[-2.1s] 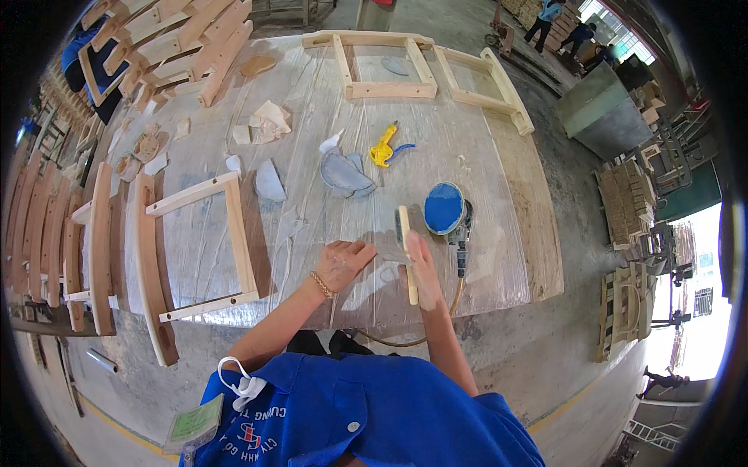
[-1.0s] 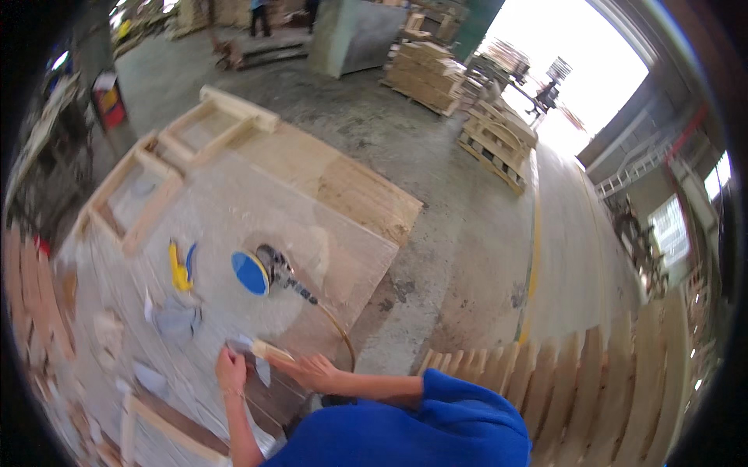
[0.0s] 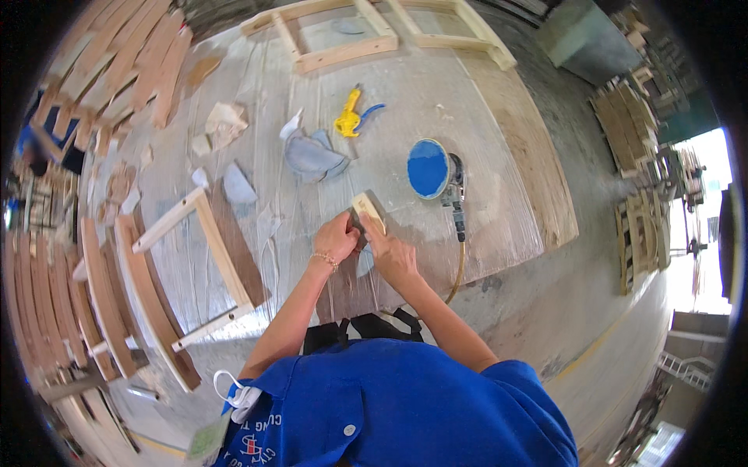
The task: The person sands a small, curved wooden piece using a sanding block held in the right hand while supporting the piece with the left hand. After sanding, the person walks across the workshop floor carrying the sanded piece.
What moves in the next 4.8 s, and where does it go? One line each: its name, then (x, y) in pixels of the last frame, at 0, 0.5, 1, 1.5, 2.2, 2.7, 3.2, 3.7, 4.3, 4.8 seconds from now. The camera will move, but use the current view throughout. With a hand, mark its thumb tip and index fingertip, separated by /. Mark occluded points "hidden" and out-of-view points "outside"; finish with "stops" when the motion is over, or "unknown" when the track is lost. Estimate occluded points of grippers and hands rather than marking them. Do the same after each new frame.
wooden-handled wire brush: (374, 225) (381, 245) (391, 268) (376, 238) (396, 253) (394, 249) (398, 249) (381, 251) (360, 224) (360, 223)
folded grey-blue sandpaper disc: (363, 245) (363, 239) (363, 237) (363, 245) (313, 150) stops
folded grey-blue sandpaper disc: (238, 186) (238, 186) (238, 186) (238, 186) (238, 186) (235, 193) (256, 190) (345, 221) (349, 235) (348, 236)
left hand: (353, 227)/(348, 227) (350, 230)/(344, 231) (349, 230)/(343, 229) (353, 228)/(348, 227) (271, 162)/(262, 162) (246, 188)/(223, 181) (249, 183)/(253, 184) (338, 224)/(332, 226) (337, 218)/(331, 217) (337, 221)/(333, 220)
right hand: (377, 244)/(368, 215) (385, 265)/(377, 241) (394, 275)/(381, 250) (378, 249)/(366, 224) (397, 267)/(393, 246) (394, 263)/(390, 241) (398, 263)/(395, 240) (385, 266)/(378, 242) (361, 239)/(353, 217) (365, 241)/(353, 215)

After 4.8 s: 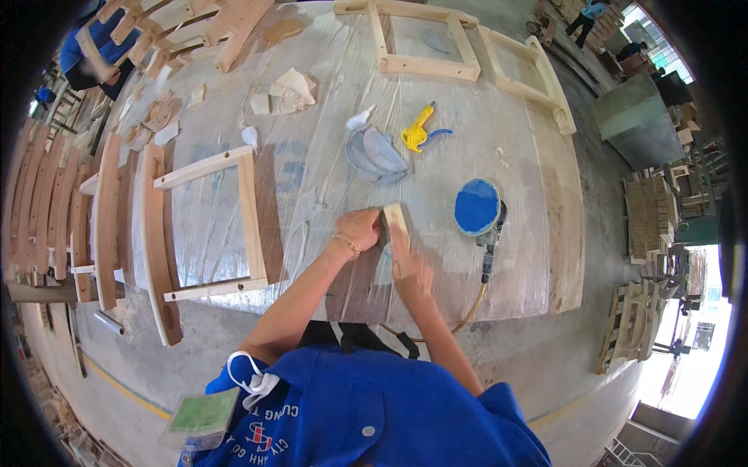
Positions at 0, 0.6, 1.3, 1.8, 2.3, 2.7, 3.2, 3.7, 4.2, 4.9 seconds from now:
wooden-handled wire brush: (400, 236) (405, 257) (398, 274) (406, 245) (394, 232) (404, 219) (402, 248) (434, 252) (421, 236) (413, 280)
folded grey-blue sandpaper disc: (386, 245) (390, 238) (390, 240) (389, 242) (383, 246) (389, 245) (390, 243) (396, 224) (398, 252) (397, 245)
left hand: (377, 226)/(373, 223) (375, 229)/(369, 226) (375, 232)/(370, 230) (378, 228)/(370, 226) (376, 223)/(368, 222) (379, 224)/(371, 222) (379, 225)/(372, 223) (376, 227)/(369, 226) (389, 237)/(384, 243) (387, 238)/(382, 236)
right hand: (398, 255)/(396, 227) (403, 275)/(401, 252) (397, 285)/(396, 259) (404, 259)/(401, 233) (392, 255)/(392, 225) (402, 235)/(400, 209) (399, 264)/(399, 239) (428, 246)/(440, 230) (408, 236)/(425, 205) (409, 288)/(409, 265)

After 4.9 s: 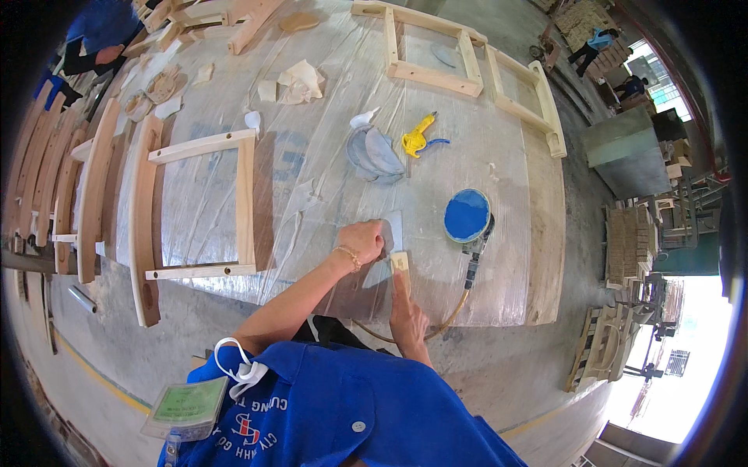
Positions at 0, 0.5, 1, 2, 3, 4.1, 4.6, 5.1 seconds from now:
wooden-handled wire brush: (401, 281) (405, 261) (410, 233) (405, 266) (401, 242) (398, 272) (397, 283) (402, 270)
right hand: (397, 288)/(398, 265) (401, 276)/(401, 252) (406, 254)/(407, 228) (399, 280)/(400, 256) (396, 258)/(398, 235) (394, 291)/(396, 268) (393, 296)/(395, 273) (398, 289)/(401, 264)

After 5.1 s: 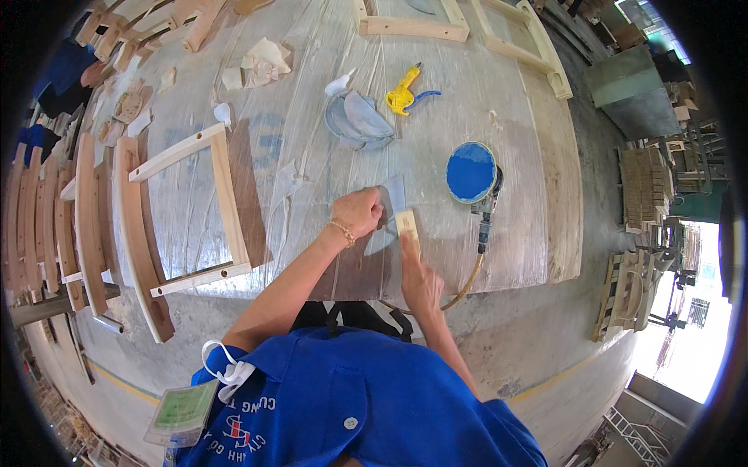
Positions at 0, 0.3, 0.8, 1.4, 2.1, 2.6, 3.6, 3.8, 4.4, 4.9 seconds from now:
wooden-handled wire brush: (409, 241) (400, 224) (434, 219) (423, 203) (423, 203) (423, 203) (422, 193) (425, 193) (404, 229) (408, 250)
folded grey-blue sandpaper disc: (390, 212) (388, 217) (377, 121) (370, 116) stops
folded grey-blue sandpaper disc: (422, 6) (422, 6) (422, 6) (422, 6) (407, 33) (388, 68) (385, 208) (392, 214) (385, 228) (388, 220)
left hand: (379, 206)/(373, 204) (382, 202)/(375, 200) (365, 138)/(353, 150) (318, 132)/(310, 135) (325, 131)/(318, 135) (320, 127)/(316, 127) (369, 204)/(367, 201) (381, 210)/(374, 206) (375, 204)/(372, 201) (375, 204)/(373, 200)
right hand: (408, 261)/(407, 234) (398, 246)/(398, 220) (429, 241)/(434, 217) (436, 45)/(437, 34) (434, 3)/(442, 8) (395, 84)/(397, 79) (416, 207)/(424, 178) (420, 204)/(427, 176) (405, 253)/(405, 226) (408, 264)/(407, 235)

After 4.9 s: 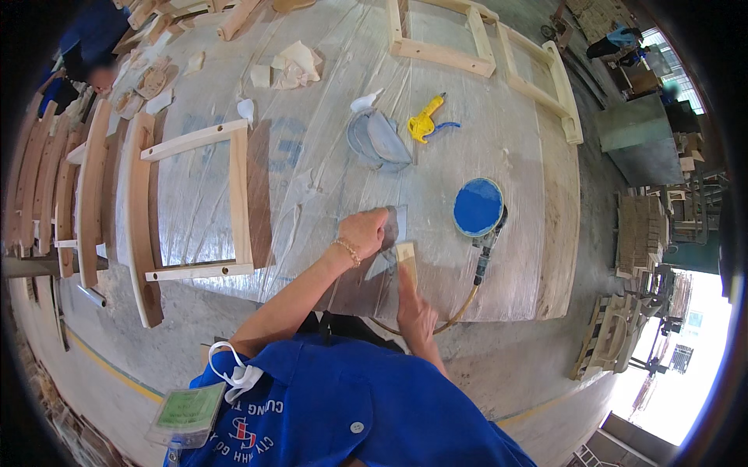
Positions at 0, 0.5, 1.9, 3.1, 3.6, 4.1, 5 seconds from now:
wooden-handled wire brush: (407, 273) (414, 238) (397, 268) (436, 225) (427, 232) (427, 236) (402, 257)
folded grey-blue sandpaper disc: (390, 242) (393, 250) (392, 238) (402, 227) (396, 246) (401, 255) (385, 250)
left hand: (380, 224)/(378, 220) (387, 224)/(385, 220) (380, 227)/(377, 223) (386, 224)/(377, 223) (376, 230)/(379, 234) (387, 238)/(382, 241) (380, 234)/(369, 231)
right hand: (404, 286)/(407, 259) (408, 254)/(412, 228) (394, 289)/(396, 263) (431, 209)/(440, 197) (409, 241)/(410, 233) (415, 251)/(417, 233) (399, 279)/(400, 248)

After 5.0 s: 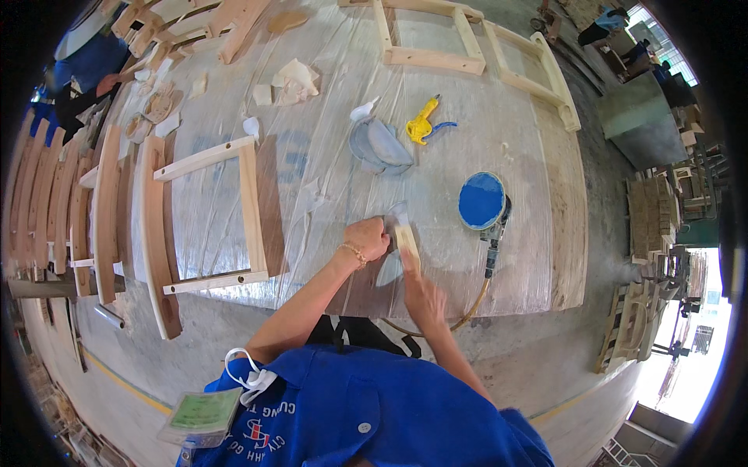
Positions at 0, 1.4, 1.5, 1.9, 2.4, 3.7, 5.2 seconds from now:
wooden-handled wire brush: (409, 256) (405, 232) (409, 271) (406, 273) (410, 259) (394, 244) (411, 267)
folded grey-blue sandpaper disc: (393, 251) (389, 257) (393, 242) (395, 239) (393, 240) (380, 241) (393, 240)
right hand: (409, 278)/(406, 248) (406, 261)/(402, 230) (408, 296)/(407, 267) (405, 295)/(403, 268) (410, 283)/(406, 257) (393, 266)/(390, 239) (409, 295)/(405, 268)

